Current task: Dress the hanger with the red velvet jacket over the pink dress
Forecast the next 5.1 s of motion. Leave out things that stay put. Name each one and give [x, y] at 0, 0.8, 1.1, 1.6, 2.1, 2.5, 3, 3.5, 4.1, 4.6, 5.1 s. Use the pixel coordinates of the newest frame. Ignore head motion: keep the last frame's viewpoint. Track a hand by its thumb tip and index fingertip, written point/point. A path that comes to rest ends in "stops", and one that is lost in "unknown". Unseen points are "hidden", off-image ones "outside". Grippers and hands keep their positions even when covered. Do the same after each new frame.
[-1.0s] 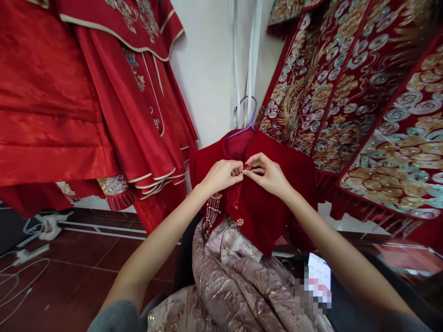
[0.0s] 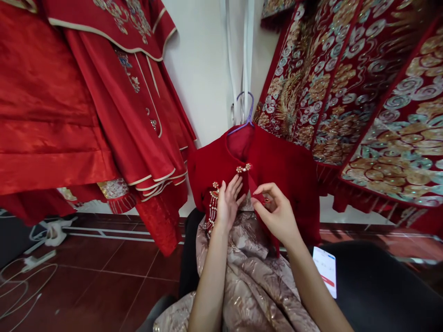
left hand: [224, 181]/[241, 175] [211, 188]/[216, 187] [218, 189]/[218, 187] [220, 191]/[219, 187] [219, 193]/[218, 189] [225, 214]/[227, 207] [216, 213]/[219, 210] [219, 211]/[216, 211] [223, 207]/[220, 206] [226, 212]/[223, 209] [222, 211]/[223, 209]
right hand: [252, 198]/[255, 193] [228, 192]/[225, 185] [225, 188]/[222, 184] [225, 189]/[223, 186] [228, 190]/[226, 187] [247, 214]/[244, 213] [235, 221]/[237, 217] [227, 210]/[230, 209] stops

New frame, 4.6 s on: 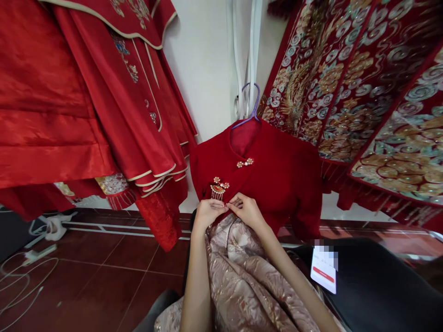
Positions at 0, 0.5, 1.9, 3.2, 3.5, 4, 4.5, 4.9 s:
left hand: [228, 209]/[225, 206] [224, 208]/[225, 205] [225, 197]/[222, 192] [226, 185]/[223, 182] [235, 175]/[236, 172] [250, 168]/[251, 162] [253, 165]/[253, 168] [252, 165]/[251, 167]
right hand: [230, 205]/[230, 204] [231, 204]/[230, 204] [234, 212]/[231, 209] [242, 220]/[238, 218] [254, 231]/[250, 227] [277, 233]/[272, 230] [280, 219]/[268, 212] [272, 154]/[270, 149]

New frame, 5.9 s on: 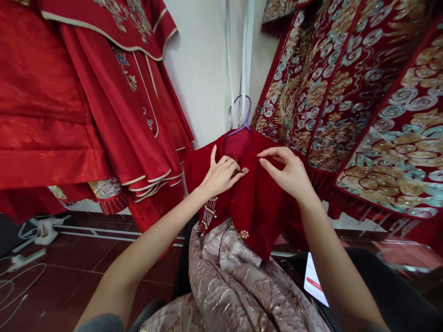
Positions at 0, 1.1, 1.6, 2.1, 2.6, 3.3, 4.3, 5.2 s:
red velvet jacket: [248, 184] [245, 154] [252, 176] [259, 196] stops
pink brocade dress: [237, 280] [237, 280] [237, 280] [233, 261] [237, 263] [237, 267] [238, 267] [236, 263]
left hand: [243, 174]/[241, 172] [190, 153]/[189, 145] unknown
right hand: [262, 160]/[261, 154] [300, 154]/[303, 144] unknown

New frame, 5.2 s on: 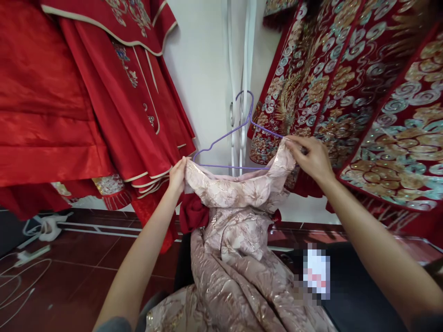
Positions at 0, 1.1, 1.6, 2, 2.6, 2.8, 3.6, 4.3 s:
red velvet jacket: [194, 213] [194, 213] [195, 210] [194, 201] [247, 174] [247, 170] [248, 160] [252, 187]
pink brocade dress: [239, 255] [240, 260] [238, 282] stops
left hand: [188, 158]/[192, 159] [204, 146]/[206, 151] [202, 194]/[199, 192] [197, 176]/[194, 177] [197, 164]/[195, 167] [193, 148]/[191, 151] [207, 157]/[201, 155] [234, 174]/[231, 167]
right hand: [288, 144]/[284, 139] [309, 145]/[293, 153] unknown

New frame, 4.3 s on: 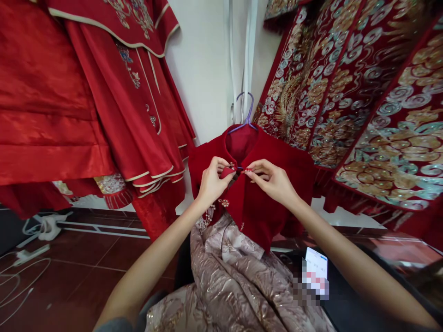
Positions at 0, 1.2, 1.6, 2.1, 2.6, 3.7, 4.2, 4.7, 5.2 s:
left hand: [234, 174]/[231, 167] [239, 175]/[238, 172] [243, 173]/[240, 172] [243, 172]/[242, 176] [243, 177]/[244, 171] [231, 193]/[227, 193] [220, 192]/[215, 185] stops
right hand: [248, 174]/[249, 170] [247, 171]/[243, 169] [246, 171]/[247, 168] [246, 174]/[247, 163] [246, 179]/[257, 165] [234, 204]/[235, 198] [227, 190]/[225, 187] [224, 186]/[220, 183] [226, 185]/[221, 183]

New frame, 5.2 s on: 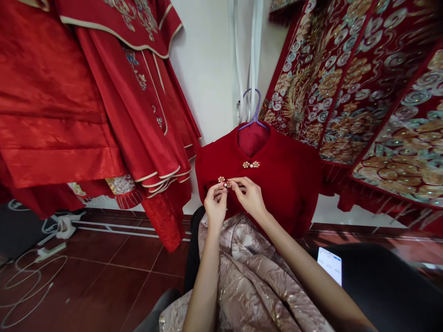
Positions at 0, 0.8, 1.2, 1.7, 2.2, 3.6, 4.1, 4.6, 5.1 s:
left hand: [226, 190]/[224, 186] [222, 212]/[210, 195] [226, 208]/[214, 195] [223, 206]/[218, 202] [224, 204]/[224, 202] [223, 211]/[226, 205] [227, 207]/[225, 207] [228, 206]/[225, 206] [223, 192]/[228, 198]
right hand: [235, 183]/[229, 182] [245, 215]/[241, 209] [242, 217]/[240, 213] [239, 213]/[235, 212] [232, 204]/[227, 203] [243, 216]/[238, 211] [233, 225]/[229, 210] [233, 226]/[230, 211] [239, 221]/[243, 207]

